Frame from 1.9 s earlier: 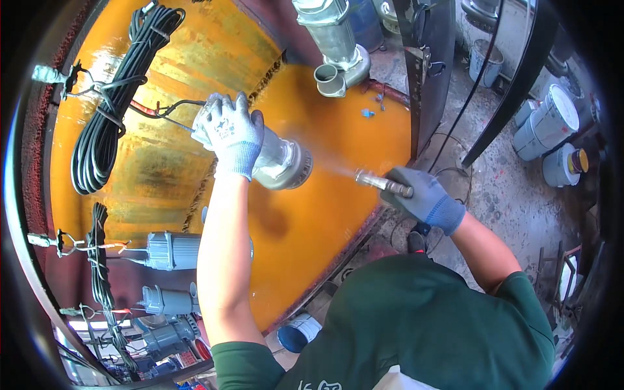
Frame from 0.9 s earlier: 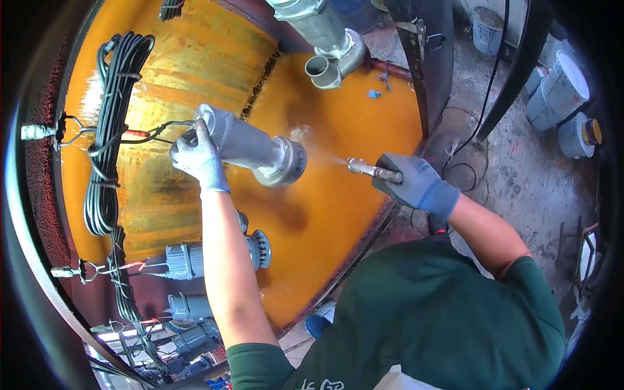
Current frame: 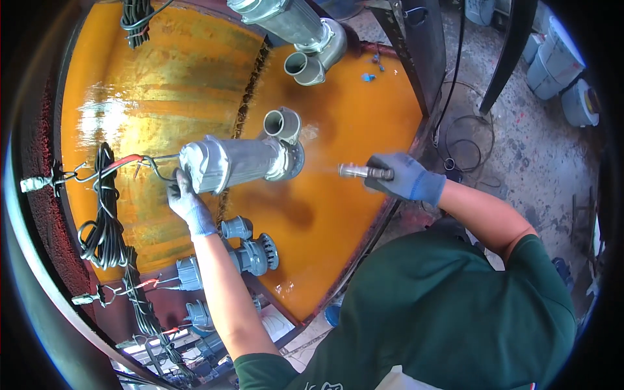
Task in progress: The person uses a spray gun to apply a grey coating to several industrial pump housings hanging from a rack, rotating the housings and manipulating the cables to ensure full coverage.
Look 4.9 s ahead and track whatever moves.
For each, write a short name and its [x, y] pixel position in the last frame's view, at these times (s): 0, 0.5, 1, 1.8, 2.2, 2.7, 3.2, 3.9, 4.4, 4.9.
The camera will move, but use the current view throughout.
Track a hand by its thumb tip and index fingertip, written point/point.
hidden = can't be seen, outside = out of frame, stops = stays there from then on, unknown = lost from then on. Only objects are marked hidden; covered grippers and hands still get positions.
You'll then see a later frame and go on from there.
metal spray gun: [365, 172] [371, 160] [370, 181] [381, 139] [391, 176] [391, 180] [407, 183] [409, 172] [411, 176] [413, 168]
metal pump housing: [243, 160] [244, 162] [243, 165] [242, 161] [240, 169] [230, 167] [234, 165] [239, 165] [217, 168] [207, 181]
coiled black power cable: [105, 210] [106, 151] [94, 140] [88, 173] [86, 217] [114, 191] [156, 176] [161, 169] [116, 200] [103, 199]
left hand: [180, 174]/[179, 168] [187, 190]/[178, 185] [177, 175]/[179, 172] [172, 161]/[180, 158] [163, 169]/[172, 163] [197, 164]/[189, 153] [204, 150]/[188, 134] [211, 151]/[196, 134] [189, 177]/[181, 148] [151, 196]/[152, 196]
right hand: [370, 186]/[373, 177] [372, 176]/[378, 170] [376, 189]/[382, 180] [378, 152]/[382, 154] [391, 182]/[389, 183] [393, 182]/[381, 180] [408, 189]/[404, 193] [412, 176]/[407, 182] [419, 182]/[415, 176] [417, 175]/[413, 173]

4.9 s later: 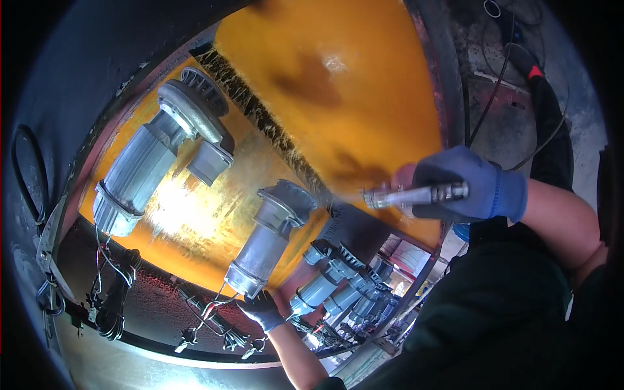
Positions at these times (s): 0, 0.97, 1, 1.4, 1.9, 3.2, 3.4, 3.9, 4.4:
metal spray gun: [413, 196] [421, 239] [423, 245] [427, 252] [415, 238] [379, 244] [386, 269] [361, 201] [362, 182]
coiled black power cable: [216, 322] [185, 307] [184, 306] [180, 315] [184, 317] [199, 332] [204, 334] [215, 339] [216, 336]
left hand: [238, 296]/[241, 285] [224, 292]/[234, 276] [223, 290]/[232, 273] [218, 286]/[225, 268] [227, 280]/[232, 266] [245, 269]/[227, 264] [248, 266]/[227, 257] [250, 270]/[233, 264] [254, 270]/[236, 264]
right hand: [418, 218]/[419, 200] [429, 238]/[428, 212] [432, 246]/[431, 218] [439, 257]/[437, 229] [432, 242]/[427, 213] [403, 252]/[391, 220] [403, 269]/[393, 241] [384, 212]/[375, 179] [371, 196]/[377, 175]

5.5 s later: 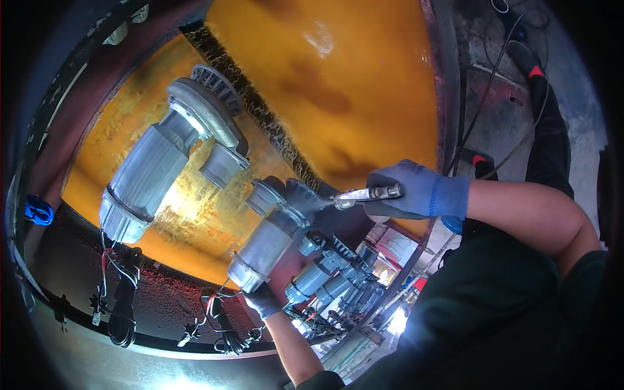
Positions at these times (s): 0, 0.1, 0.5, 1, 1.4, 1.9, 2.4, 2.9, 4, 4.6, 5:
metal spray gun: [367, 195] [369, 180] [359, 184] [316, 284] [295, 352] [316, 355] [265, 330] [286, 320] [275, 301] [279, 296] [286, 287]
metal pump housing: [269, 240] [270, 241] [271, 235] [268, 231] [265, 247] [257, 328] [263, 289] [255, 330] [245, 340] [254, 311] [252, 304]
coiled black power cable: [223, 327] [223, 327] [219, 313] [207, 288] [204, 280] [211, 331] [207, 307] [204, 330] [211, 341] [232, 327] [233, 323]
left hand: [255, 275]/[243, 263] [260, 273]/[241, 263] [244, 292]/[243, 280] [253, 254]/[250, 255] [252, 255]/[244, 252] [220, 326]/[211, 326] [174, 297]/[169, 291] [212, 331]/[201, 327] [218, 344]/[205, 346] [232, 336]/[226, 330] [237, 331]/[232, 327]
right hand: [368, 205]/[378, 192] [369, 200]/[380, 192] [363, 211]/[374, 191] [333, 299]/[315, 280] [315, 360]/[313, 354] [318, 365]/[311, 358] [284, 344]/[278, 339] [291, 330]/[291, 324] [293, 312]/[291, 303] [293, 303]/[286, 298] [298, 294]/[293, 289]

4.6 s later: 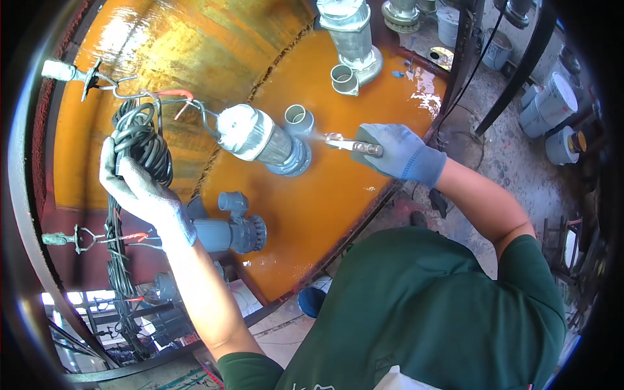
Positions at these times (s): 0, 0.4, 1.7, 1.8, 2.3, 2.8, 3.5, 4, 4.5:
metal spray gun: [353, 146] [357, 148] [416, 149] [415, 149] [421, 132] [396, 137] [329, 161] [313, 181] [241, 179]
metal pump housing: [266, 142] [265, 139] [268, 146] [270, 145] [266, 153] [264, 145] [260, 146] stops
coiled black power cable: [141, 144] [141, 147] [130, 139] [132, 132] [135, 111] [145, 81] [165, 88] [182, 88] hidden
left hand: [121, 154]/[113, 141] [130, 163]/[115, 155] [103, 199]/[99, 183] [100, 193]/[93, 180] [124, 169]/[109, 154] [246, 233]/[231, 223] [147, 109]/[138, 91] [146, 118]/[139, 88] [281, 257]/[284, 251]
right hand: [359, 161]/[365, 149] [362, 161]/[371, 151] [420, 158]/[424, 153] [420, 157]/[424, 152] [425, 142]/[428, 137] [405, 150]/[407, 144] [338, 174]/[343, 162] [318, 184]/[321, 169] [252, 184]/[249, 163]

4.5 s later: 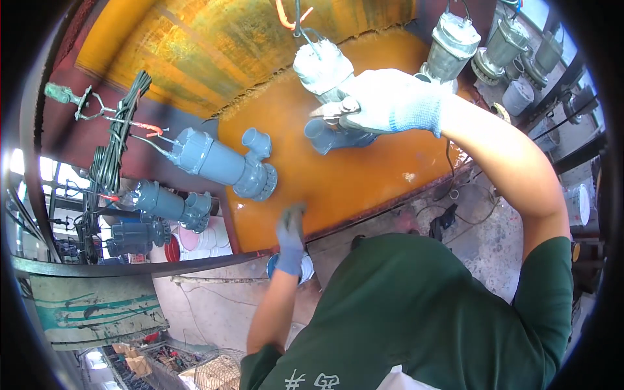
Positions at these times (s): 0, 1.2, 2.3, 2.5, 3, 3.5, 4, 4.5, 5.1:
metal spray gun: [332, 111] [449, 172] [468, 154] [459, 172] [459, 166] [451, 177] [455, 151] [455, 167] [468, 168]
metal pump housing: [331, 86] [331, 86] [341, 99] [340, 100] [350, 97] [359, 96] [349, 101] [343, 100] [331, 101]
coiled black power cable: hidden outside outside outside outside outside outside outside [244, 3]
left hand: [297, 212]/[301, 207] [289, 56]/[269, 24] outside outside outside outside [252, 14]/outside [222, 58]/[209, 25] [172, 80]/[158, 59]
right hand: [345, 122]/[348, 102] [453, 177]/[452, 167] [465, 170]/[466, 166] [464, 179]/[464, 175] [459, 178]/[460, 178] [454, 182]/[455, 179] [453, 161]/[452, 162] [456, 174]/[454, 172] [471, 174]/[467, 166]

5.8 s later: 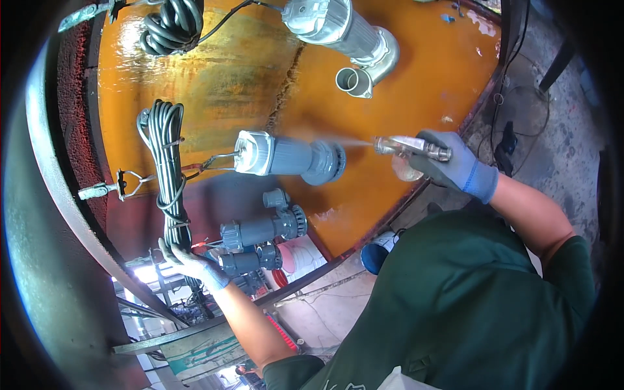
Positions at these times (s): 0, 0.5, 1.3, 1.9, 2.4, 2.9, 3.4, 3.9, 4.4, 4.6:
metal spray gun: [410, 148] [413, 168] [417, 146] [413, 157] [405, 155] [412, 164] [401, 144] [407, 173] [390, 142] [390, 175]
metal pump housing: [289, 157] [288, 158] [293, 154] [289, 160] [290, 159] [288, 158] [286, 164] [285, 171] stops
coiled black power cable: [169, 174] [166, 182] [169, 201] [170, 210] [171, 210] [178, 221] [178, 217] [174, 206] stops
left hand: [172, 248]/[163, 239] [168, 246]/[160, 241] [164, 218]/[144, 207] [167, 223]/[153, 214] [166, 225]/[153, 216] [173, 243]/[165, 233] [180, 255]/[162, 250] [185, 258]/[166, 248] [186, 250]/[171, 244] [187, 249]/[170, 244]
right hand: [410, 163]/[416, 155] [417, 176]/[423, 171] [418, 168]/[421, 161] [416, 169]/[416, 161] [409, 170]/[409, 161] [417, 167]/[419, 163] [404, 156]/[410, 154] [412, 174]/[415, 162] [395, 162]/[400, 150] [395, 183]/[400, 169]

